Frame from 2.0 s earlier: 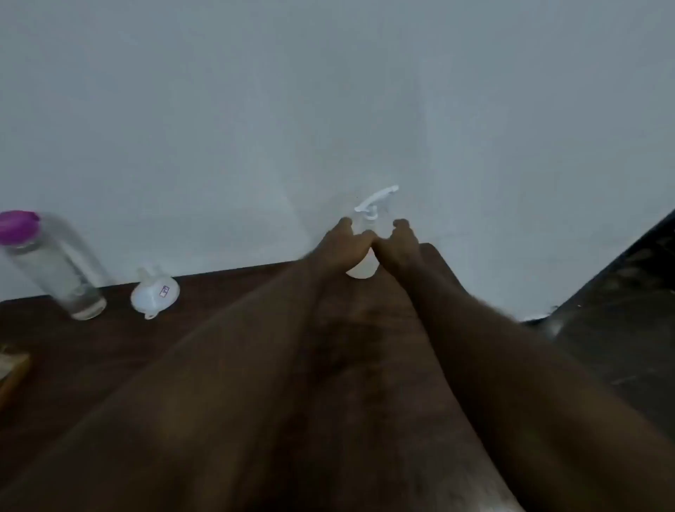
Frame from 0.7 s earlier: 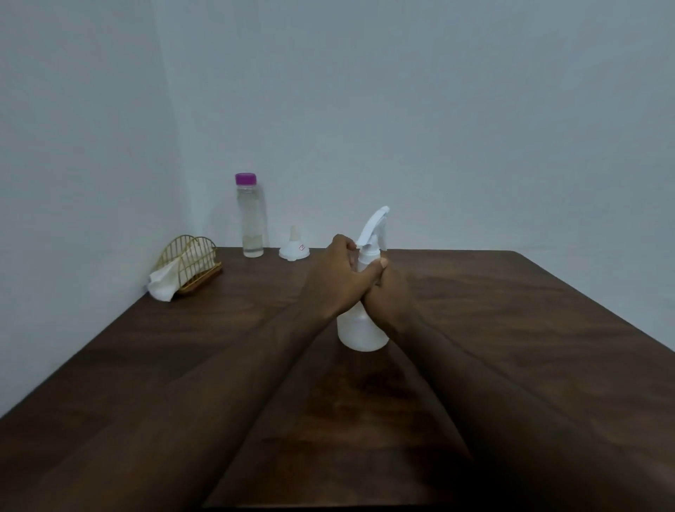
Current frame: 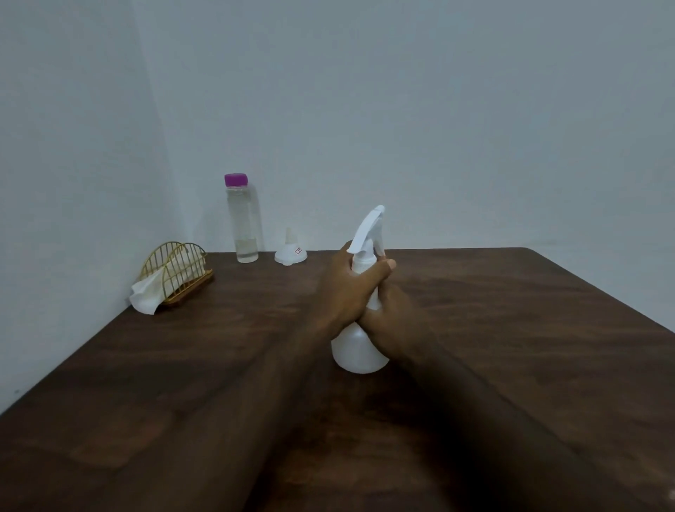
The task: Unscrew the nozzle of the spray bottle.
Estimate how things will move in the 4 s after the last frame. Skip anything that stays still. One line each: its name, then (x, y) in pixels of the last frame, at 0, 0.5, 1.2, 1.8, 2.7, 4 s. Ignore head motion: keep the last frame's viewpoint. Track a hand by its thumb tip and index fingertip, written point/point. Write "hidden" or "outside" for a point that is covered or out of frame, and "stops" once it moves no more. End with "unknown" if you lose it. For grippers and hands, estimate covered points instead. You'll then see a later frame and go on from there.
left hand: (391, 262)/(383, 255) (375, 264)/(374, 264) (373, 261)/(371, 267) (369, 267)/(375, 264) (361, 261)/(370, 262) (377, 266)/(359, 255)
right hand: (351, 294)/(357, 273) (351, 292)/(357, 270) (350, 290)/(351, 277) (344, 291)/(349, 275) (340, 291)/(357, 269) (343, 295)/(397, 255)

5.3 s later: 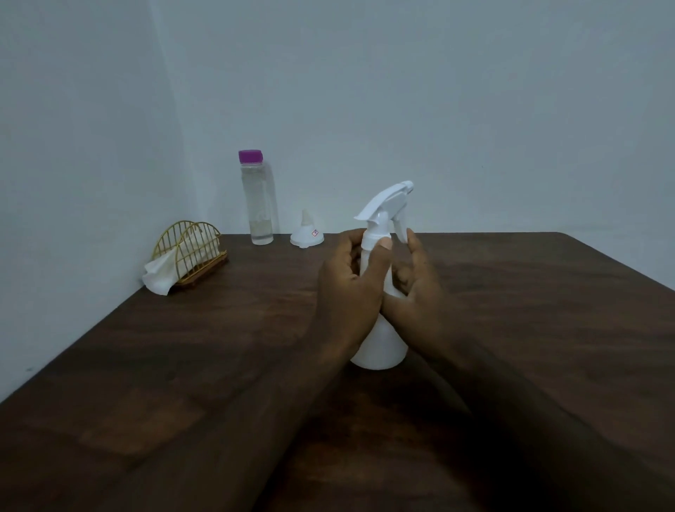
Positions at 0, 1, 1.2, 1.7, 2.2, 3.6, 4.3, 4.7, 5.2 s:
translucent white spray bottle: (380, 323) (381, 314) (379, 315) (379, 305) (359, 262) (367, 264) (370, 268) (373, 277) (388, 302)
white trigger spray nozzle with tube: (386, 206) (444, 151) (485, 161) (523, 211) (554, 226) (563, 243) (563, 247) (590, 234) (668, 225)
left hand: (390, 239)/(384, 235) (395, 252)/(366, 238) (389, 259)/(368, 245) (388, 259)/(373, 236) (367, 259)/(356, 228) (376, 261)/(365, 229) (380, 264)/(367, 229) (385, 263)/(369, 229) (399, 267)/(375, 233)
right hand: (359, 285)/(408, 225) (429, 146)/(417, 174) (481, 156)/(471, 161) (513, 208)/(515, 202) (545, 229)/(535, 215) (571, 226)/(571, 224) (571, 230)/(563, 228) (596, 220)/(582, 219) (672, 224)/outside

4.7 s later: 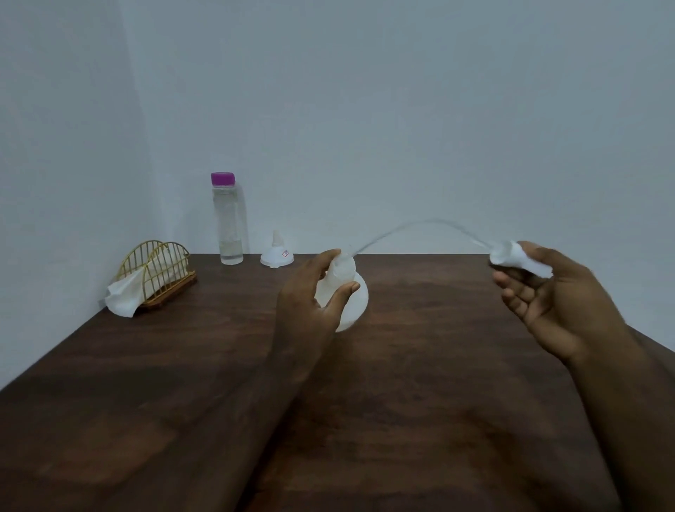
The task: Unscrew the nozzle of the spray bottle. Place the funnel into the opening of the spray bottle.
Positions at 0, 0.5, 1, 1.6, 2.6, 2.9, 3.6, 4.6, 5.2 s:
translucent white spray bottle: (343, 296) (356, 319) (361, 325) (365, 319) (372, 303) (372, 303) (372, 303) (372, 303) (370, 313)
white trigger spray nozzle with tube: (519, 258) (576, 250) (479, 329) (490, 329) stops
white plastic funnel: (276, 254) (276, 254) (276, 254) (276, 254) (276, 254) (276, 254) (274, 246) (267, 267) (387, 219)
left hand: (354, 283)/(339, 252) (367, 286)/(345, 255) (372, 293)/(342, 253) (388, 312)/(342, 257) (301, 304)/(282, 264) (240, 304)/(221, 279) (247, 276)/(230, 256) (247, 248)/(263, 271) (384, 287)/(349, 266)
right hand: (523, 246)/(513, 246) (578, 250)/(605, 230) (504, 341)/(483, 320) (525, 354)/(490, 312) (269, 335)/(271, 335) (235, 310)/(246, 300) (257, 256)/(289, 247) (242, 284)/(288, 235) (371, 193)/(379, 181)

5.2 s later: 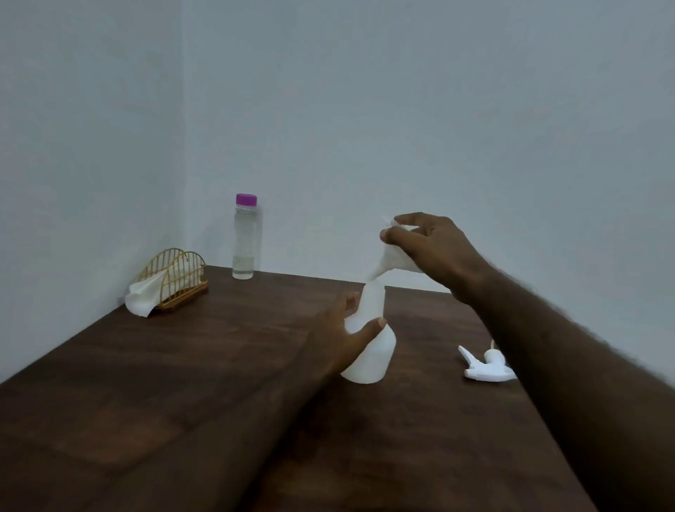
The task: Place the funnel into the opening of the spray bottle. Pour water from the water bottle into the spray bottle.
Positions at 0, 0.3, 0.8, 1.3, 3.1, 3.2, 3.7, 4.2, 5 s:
white plastic funnel: (395, 254) (379, 268) (373, 269) (375, 268) hidden hidden hidden (384, 266) (384, 266)
clear water bottle: (245, 241) (245, 241) (245, 241) (245, 241) (245, 240) (246, 240) (255, 255) (272, 302) (288, 347)
purple bottle cap: (246, 200) (246, 200) (246, 200) (246, 200) (241, 203) (243, 202) (253, 208) (275, 236) (302, 263)
left hand: (387, 316)/(356, 293) (380, 321)/(358, 302) (385, 326)/(361, 304) (383, 325)/(358, 303) (239, 277)/(228, 266) (238, 276)/(226, 261) (228, 269)/(225, 262) (241, 322)/(238, 309) (336, 239)/(325, 258)
right hand: (384, 231)/(391, 220) (357, 249)/(368, 238) (355, 246)/(387, 260) (364, 246)/(404, 264) (226, 248)/(255, 247) (226, 244)/(254, 242) (238, 261)/(263, 253) (246, 315)/(273, 299) (269, 313)/(271, 299)

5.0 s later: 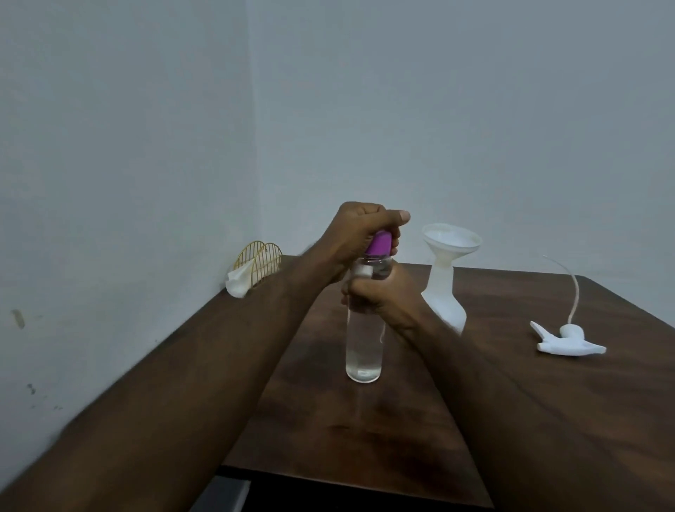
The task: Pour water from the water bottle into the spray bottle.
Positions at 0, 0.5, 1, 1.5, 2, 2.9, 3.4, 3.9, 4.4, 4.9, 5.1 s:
clear water bottle: (367, 317) (366, 319) (368, 316) (368, 315) (369, 316) (370, 306) (371, 303) (374, 301) (380, 298) (386, 295) (385, 295)
purple bottle cap: (379, 243) (380, 245) (375, 240) (376, 238) (378, 237) (327, 234) (311, 344) (317, 344) stops
left hand: (404, 220)/(396, 238) (395, 214)/(389, 244) (323, 194)/(342, 214) (366, 199)/(368, 204) (378, 241)/(381, 216) (314, 200)/(320, 228) (318, 310)/(304, 331) (362, 300)/(369, 282) (402, 309)/(384, 283) (412, 302)/(388, 275) (410, 304)/(386, 277)
right hand: (348, 288)/(349, 277) (341, 283)/(346, 278) (341, 280)/(361, 264) (337, 276)/(362, 260) (337, 272)/(367, 255) (346, 282)/(364, 268) (347, 279)/(365, 268) (359, 274)/(376, 269) (502, 235)/(488, 264) (466, 219)/(466, 232) (471, 236)/(473, 239)

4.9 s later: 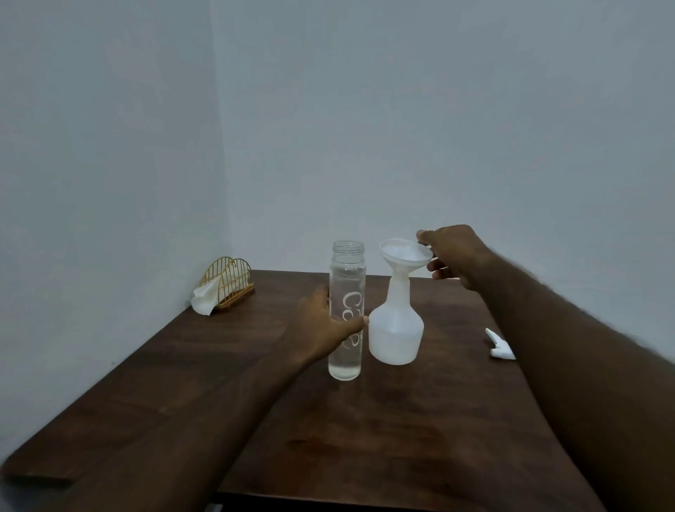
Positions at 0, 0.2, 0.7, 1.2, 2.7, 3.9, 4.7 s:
clear water bottle: (347, 310) (346, 311) (348, 312) (350, 313) (337, 272) (335, 255) (336, 252)
left hand: (369, 318)/(348, 291) (368, 319)/(346, 293) (368, 320)/(351, 295) (370, 319)/(351, 295) (343, 287)/(336, 255) (331, 274)/(335, 242) (328, 271)/(335, 239)
right hand: (419, 237)/(421, 248) (424, 253)/(426, 255) (424, 227)/(427, 245) (430, 249)/(434, 256) (441, 255)/(435, 261) stops

